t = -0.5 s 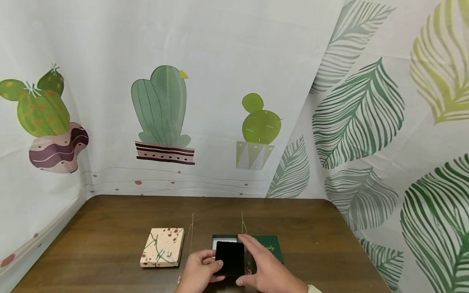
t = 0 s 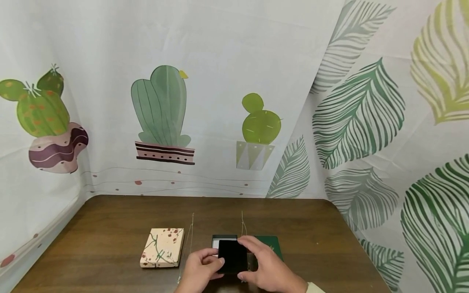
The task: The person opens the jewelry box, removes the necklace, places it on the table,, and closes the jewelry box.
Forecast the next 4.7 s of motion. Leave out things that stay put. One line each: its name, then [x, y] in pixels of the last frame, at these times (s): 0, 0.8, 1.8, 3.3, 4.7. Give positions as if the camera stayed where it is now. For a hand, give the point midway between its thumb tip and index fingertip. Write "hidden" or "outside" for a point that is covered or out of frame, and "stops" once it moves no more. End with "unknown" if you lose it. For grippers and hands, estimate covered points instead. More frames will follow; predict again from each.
black velvet box insert: [233, 256] [239, 246] [235, 246] [228, 253] [226, 253]
right hand: [238, 258] [243, 249] [239, 247] [232, 261] [228, 259]

